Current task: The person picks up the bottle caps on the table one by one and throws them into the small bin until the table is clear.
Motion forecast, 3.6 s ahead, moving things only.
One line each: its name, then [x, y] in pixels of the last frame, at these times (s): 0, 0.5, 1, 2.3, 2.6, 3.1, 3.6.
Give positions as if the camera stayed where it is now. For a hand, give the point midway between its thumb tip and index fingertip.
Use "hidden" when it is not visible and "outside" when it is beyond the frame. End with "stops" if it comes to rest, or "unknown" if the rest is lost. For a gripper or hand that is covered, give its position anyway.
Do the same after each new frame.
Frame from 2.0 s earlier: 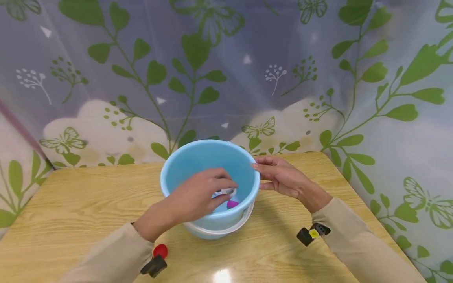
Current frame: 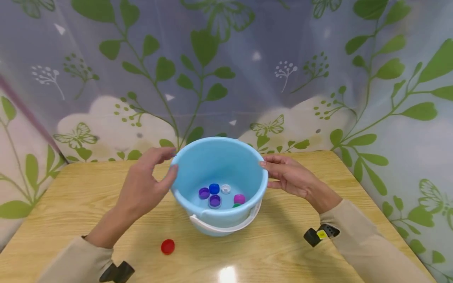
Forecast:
red bottle cap: [168, 247] [168, 247] [167, 247] [167, 249] [152, 209] [169, 167] hidden
left hand: [180, 160] [172, 207] [181, 241] [176, 243] [164, 206] [178, 168] [218, 172]

